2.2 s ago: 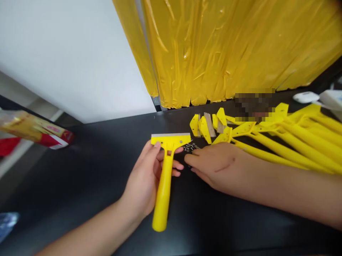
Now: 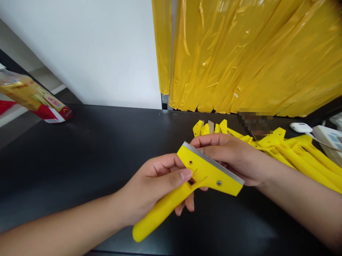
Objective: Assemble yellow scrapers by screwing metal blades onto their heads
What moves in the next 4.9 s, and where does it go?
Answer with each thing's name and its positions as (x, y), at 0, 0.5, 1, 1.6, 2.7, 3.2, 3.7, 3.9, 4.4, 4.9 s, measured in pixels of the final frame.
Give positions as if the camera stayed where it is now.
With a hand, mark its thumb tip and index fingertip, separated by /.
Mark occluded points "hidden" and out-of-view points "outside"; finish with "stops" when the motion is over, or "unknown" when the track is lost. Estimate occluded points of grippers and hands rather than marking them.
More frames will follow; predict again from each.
yellow scraper with fitted blade: (181, 193) (173, 183) (178, 182) (169, 182) (162, 163) (164, 166) (163, 166) (163, 166) (166, 168) (165, 169)
small screwdriver with dark red handle: hidden hidden hidden (205, 145) (211, 143) (206, 144) (204, 146) (204, 146) (217, 142) (212, 140)
left hand: (194, 170)/(198, 174) (186, 157)/(191, 163) (193, 166)/(188, 172) (186, 154)/(184, 160) (171, 136)/(172, 141) (174, 139)/(174, 146) (171, 138)/(173, 142) (170, 138)/(173, 142) (175, 140)/(177, 145) (175, 141)/(177, 146)
right hand: (192, 152)/(188, 156) (192, 143)/(183, 151) (194, 155)/(195, 156) (188, 151)/(191, 154) (199, 147)/(204, 155) (197, 149)/(200, 155) (196, 150)/(199, 157) (195, 150)/(198, 157) (206, 146)/(210, 156) (202, 143)/(204, 151)

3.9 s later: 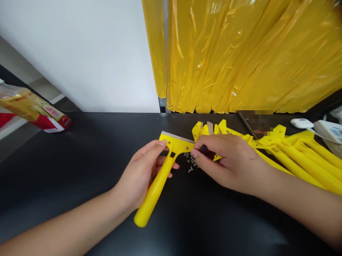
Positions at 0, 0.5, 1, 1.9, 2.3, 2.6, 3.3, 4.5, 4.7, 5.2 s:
yellow scraper with fitted blade: (164, 171) (166, 173) (166, 175) (174, 196) (174, 196) (174, 196) (175, 199) stops
small screwdriver with dark red handle: (204, 149) (216, 145) (211, 143) (222, 149) (219, 150) (217, 151) (222, 177) (215, 164) (213, 160) (210, 166)
small metal screw: hidden hidden hidden (188, 164) (188, 166) (188, 166) (190, 170) stops
left hand: (169, 142)/(173, 146) (174, 145)/(176, 149) (174, 146)/(176, 150) (187, 164)/(189, 171) (186, 164)/(189, 172) (187, 165)/(188, 172) (192, 168)/(191, 179) (191, 170)/(192, 178) stops
right hand: (194, 154)/(198, 160) (205, 149)/(210, 159) (201, 147)/(204, 155) (220, 141)/(220, 147) (215, 144)/(217, 150) (215, 145)/(216, 154) (209, 186)/(214, 192) unknown

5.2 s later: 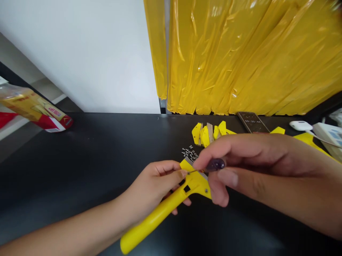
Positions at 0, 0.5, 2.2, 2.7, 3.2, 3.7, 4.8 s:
yellow scraper with fitted blade: (173, 201) (172, 201) (163, 184) (146, 162) (116, 152) (94, 145) (94, 145)
yellow scraper handle: hidden hidden hidden (233, 160) (233, 160) (241, 185) (171, 180)
small screwdriver with dark red handle: (209, 166) (212, 164) (209, 160) (206, 127) (253, 164) (243, 182) (221, 157)
small metal screw: (189, 173) (189, 172) (176, 148) hidden hidden hidden hidden
left hand: (191, 172)/(193, 179) (192, 171)/(194, 179) (182, 157)/(181, 149) (168, 138)/(163, 130) unknown
right hand: (210, 177)/(195, 171) (209, 180)/(200, 175) (223, 174)/(224, 182) (214, 134)/(212, 142) (248, 162)/(258, 165) (229, 180)/(242, 187) (226, 148)/(224, 148)

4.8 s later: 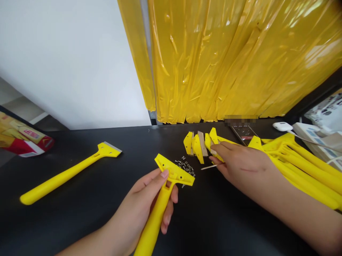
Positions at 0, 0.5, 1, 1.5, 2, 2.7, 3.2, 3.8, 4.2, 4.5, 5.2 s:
yellow scraper handle: (160, 205) (158, 215) (153, 226) (152, 228) (156, 240) (162, 239) (158, 244) stops
small screwdriver with dark red handle: (215, 166) (218, 163) (226, 234) (228, 217) (219, 201) (215, 198) (210, 201) (209, 201) (207, 205) (207, 205) (205, 209)
metal scraper blade: hidden (217, 146) (178, 172) (178, 182) (185, 189) (186, 193) (185, 198) stops
left hand: (169, 168)/(173, 193) (172, 171)/(178, 189) (174, 174)/(184, 180) (183, 180)/(185, 195) (188, 194)/(188, 213) (188, 199)/(181, 228) (189, 200)/(182, 230) (188, 197)/(185, 221) (192, 202)/(183, 228) (191, 200)/(183, 226) (188, 193)/(179, 232)
right hand: (218, 156)/(217, 156) (228, 150)/(224, 150) (208, 200)/(188, 190) (199, 197)/(186, 199) (192, 200)/(186, 193) (194, 207)/(199, 218) (192, 212)/(199, 223) (191, 206)/(202, 219) (191, 213)/(203, 223) (192, 212)/(205, 222) (193, 211)/(207, 223)

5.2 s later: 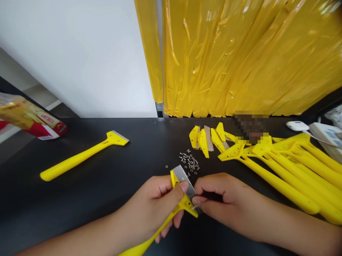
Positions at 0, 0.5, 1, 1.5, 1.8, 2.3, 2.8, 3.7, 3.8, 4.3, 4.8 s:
yellow scraper handle: (165, 223) (165, 229) (164, 227) (164, 226) (165, 227) (165, 224) (165, 220) (166, 222) (167, 220) (166, 212) (185, 216)
small screwdriver with dark red handle: (207, 199) (210, 203) (224, 143) (223, 143) (228, 142) (228, 131) (225, 168) (204, 185) (204, 185) (210, 184) (227, 186)
metal scraper blade: (188, 188) (189, 190) (190, 189) (190, 189) (190, 190) (190, 189) (187, 186) (188, 178) (187, 178) (184, 175) (202, 207)
yellow blade cover plate: (221, 131) (221, 131) (221, 131) (221, 131) (221, 131) (222, 132) (203, 164) (182, 185) (182, 186) (181, 182) (194, 217)
left hand: (192, 182)/(181, 217) (196, 192)/(189, 214) (193, 188)/(185, 209) (192, 189)/(186, 208) (194, 190)/(186, 210) (191, 188)/(186, 208) (191, 185)/(183, 208) (192, 186)/(186, 204) (190, 186)/(185, 204) (185, 180)/(184, 199) (178, 216)/(201, 179)
right hand: (195, 200)/(209, 212) (197, 200)/(213, 215) (235, 145)/(222, 131) (232, 148)/(222, 136) (232, 143)/(230, 143) (220, 137)/(229, 141) (205, 167)/(211, 173) (185, 192)/(197, 194) (187, 188)/(197, 195) (189, 184)/(196, 193) (194, 192)/(212, 217)

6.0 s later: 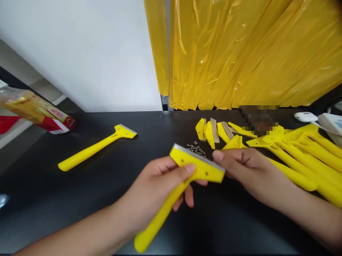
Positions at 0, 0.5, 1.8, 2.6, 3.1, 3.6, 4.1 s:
yellow scraper handle: (171, 201) (154, 163) (171, 194) (173, 197) (167, 183) (167, 180) (168, 178)
small screwdriver with dark red handle: (240, 159) (187, 188) (238, 148) (234, 155) (220, 139) (217, 147) (215, 153)
metal scraper blade: (199, 157) (164, 124) (190, 149) (189, 153) (177, 141) stops
yellow blade cover plate: (197, 166) (163, 131) (188, 158) (187, 160) (177, 148) stops
left hand: (197, 163)/(202, 175) (165, 130)/(169, 140) (190, 156)/(192, 170) (195, 164)/(196, 180) (185, 151)/(188, 168) (184, 148)/(185, 167) (184, 150)/(184, 169)
right hand: (208, 159)/(214, 179) (193, 175)/(177, 161) (215, 152)/(215, 169) (203, 166)/(212, 176) (225, 143)/(218, 149) unknown

